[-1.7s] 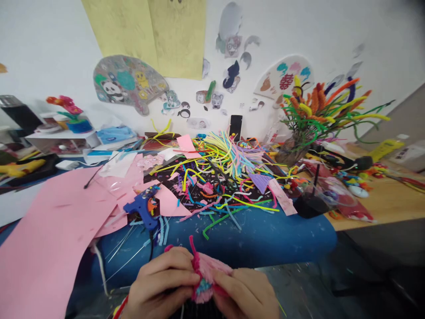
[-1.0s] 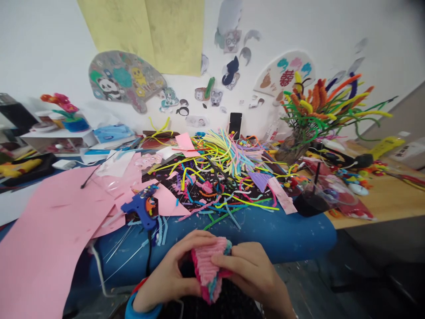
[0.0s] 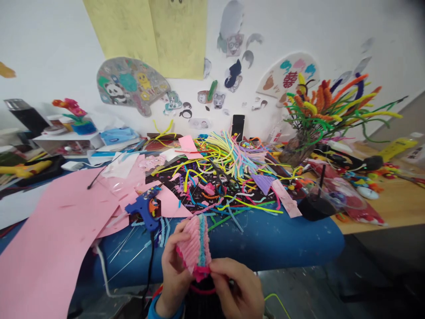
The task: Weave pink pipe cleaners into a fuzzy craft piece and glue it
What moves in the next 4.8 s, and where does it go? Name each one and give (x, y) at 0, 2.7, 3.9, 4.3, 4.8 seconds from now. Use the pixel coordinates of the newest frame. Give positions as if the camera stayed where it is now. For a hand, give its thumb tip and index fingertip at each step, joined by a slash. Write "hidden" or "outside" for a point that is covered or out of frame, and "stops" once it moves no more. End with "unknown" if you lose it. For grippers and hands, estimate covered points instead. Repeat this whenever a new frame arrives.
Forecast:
pink woven wedge-shaped craft piece: (195, 247) hidden (189, 230) stops
hot pink pipe cleaner: (203, 275) (194, 314) (206, 261) (212, 255) (221, 259)
right hand: (216, 273)/(209, 273) (213, 269)/(207, 281) (211, 261)/(208, 268) (211, 267)/(207, 272) (220, 263)/(220, 268)

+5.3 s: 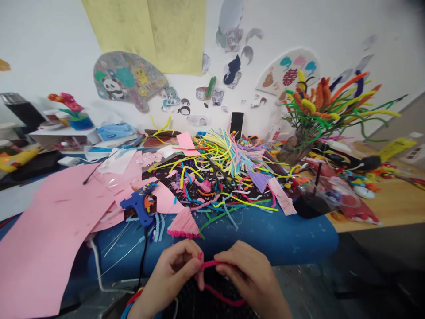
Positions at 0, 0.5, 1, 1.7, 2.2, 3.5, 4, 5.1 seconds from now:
hot pink pipe cleaner: (209, 264) (205, 270) (204, 262) (199, 256) (190, 256) (194, 251) (195, 244) (197, 251)
left hand: (203, 260)/(199, 268) (199, 282)/(205, 285) (201, 268)/(203, 270) (198, 251)/(197, 264) (186, 249)/(189, 258) (196, 256)/(200, 254) (194, 239)/(196, 253) (196, 245)/(194, 249)
right hand: (217, 269)/(214, 268) (215, 260)/(208, 264) (213, 253)/(207, 258) (208, 256)/(203, 258) (190, 265)/(188, 255) (204, 257)/(197, 260) (205, 248)/(197, 248) (198, 252)/(194, 256)

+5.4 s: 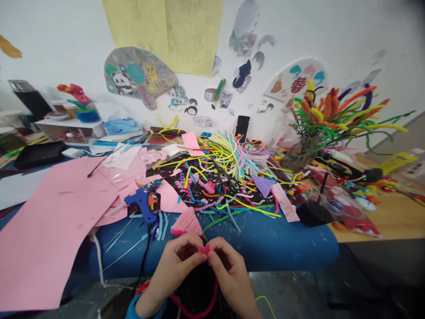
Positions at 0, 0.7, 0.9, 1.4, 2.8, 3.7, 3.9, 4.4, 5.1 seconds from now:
hot pink pipe cleaner: (205, 252) (208, 244) (208, 244) (212, 256) (209, 236) (211, 230) (211, 231) (212, 238) (213, 261)
left hand: (208, 253)/(204, 254) (202, 248)/(202, 258) (203, 245)/(204, 258) (212, 252)/(215, 265) (209, 230)/(218, 236) (207, 227)/(208, 238) (210, 227)/(210, 240) (214, 233)/(212, 247) (219, 262)/(207, 270)
right hand: (209, 251)/(206, 258) (215, 243)/(214, 251) (217, 241)/(217, 250) (216, 249)/(215, 255) (218, 239)/(213, 241) (223, 243)/(214, 237) (220, 238)/(214, 238) (218, 243)/(215, 249) (210, 266)/(215, 257)

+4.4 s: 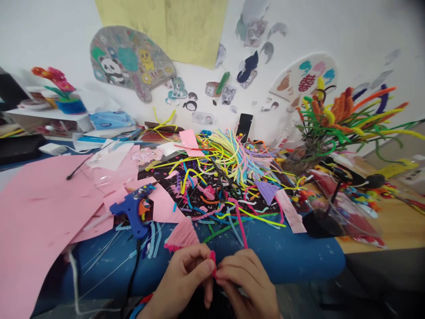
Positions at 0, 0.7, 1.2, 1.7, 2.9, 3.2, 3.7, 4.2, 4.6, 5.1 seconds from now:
hot pink pipe cleaner: (214, 265) (215, 297) (217, 303) (219, 288) (218, 286) (219, 288) (220, 281) (215, 270) (215, 266) (213, 261)
left hand: (216, 260)/(213, 273) (222, 299)/(207, 305) (217, 297)/(215, 300) (217, 292)/(220, 293) (221, 283)/(219, 288) (211, 289)/(211, 293) (215, 276)/(216, 280) (214, 265)/(215, 281) (216, 262)/(214, 279) (218, 260)/(213, 272)
right hand: (223, 275)/(218, 281) (213, 311)/(218, 294) (227, 304)/(220, 305) (223, 287)/(221, 304) (223, 284)/(221, 305) (223, 287)/(222, 308) (225, 280)/(224, 304) (215, 279)/(213, 284) (220, 281)/(217, 285) (220, 279)/(213, 288)

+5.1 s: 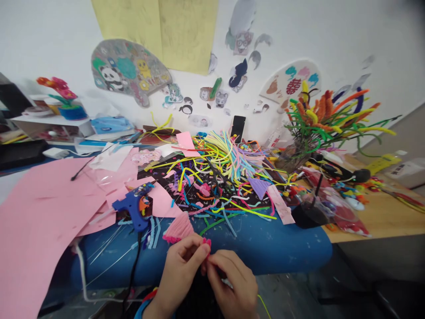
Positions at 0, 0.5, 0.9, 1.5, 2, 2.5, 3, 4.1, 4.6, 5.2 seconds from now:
hot pink pipe cleaner: (207, 245) (207, 259) (209, 266) (219, 263) (215, 267) (217, 271) (217, 286) (211, 263) (206, 262) (206, 262)
left hand: (211, 244)/(207, 256) (210, 249)/(203, 262) (213, 263)/(208, 274) (213, 272)/(212, 265) (208, 267)/(212, 273) (211, 275)/(213, 270) (224, 288)/(220, 289) (215, 263)/(210, 267) (211, 259)/(208, 267) (210, 259)/(208, 268)
right hand: (212, 260)/(206, 266) (216, 268)/(219, 270) (216, 271)/(213, 273) (226, 267)/(225, 269) (224, 270)/(222, 274) (225, 275)/(223, 278) (222, 284)/(222, 277) (220, 260)/(217, 264) (217, 264)/(210, 262) (216, 269)/(208, 263)

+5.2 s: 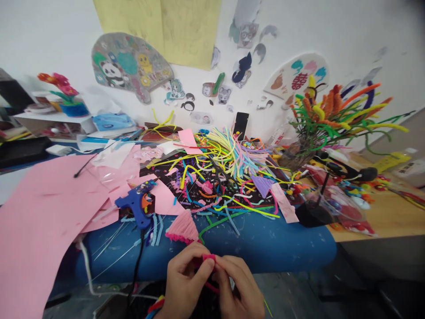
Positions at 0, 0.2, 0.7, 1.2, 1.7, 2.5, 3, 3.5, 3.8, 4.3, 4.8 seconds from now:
hot pink pipe cleaner: (209, 261) (207, 256) (210, 260) (210, 267) (209, 257) (206, 262) (211, 269) (219, 256) (220, 256) (221, 260) (219, 268)
left hand: (213, 257)/(211, 266) (207, 251)/(208, 258) (212, 257)/(215, 255) (210, 254)/(211, 263) (212, 253)/(211, 260) (216, 264)/(208, 271) (220, 276)/(214, 268) (211, 262)/(215, 261) (215, 264)/(214, 263) (218, 270)/(218, 262) (213, 277)/(216, 277)
right hand: (219, 267)/(211, 261) (213, 269)/(208, 256) (219, 265)/(215, 264) (218, 267)/(212, 268) (211, 267)/(210, 262) (215, 266)/(216, 267) (212, 272)/(216, 277) (221, 262)/(224, 268) (221, 266)/(229, 277) (218, 269)/(222, 279) (214, 282)/(219, 289)

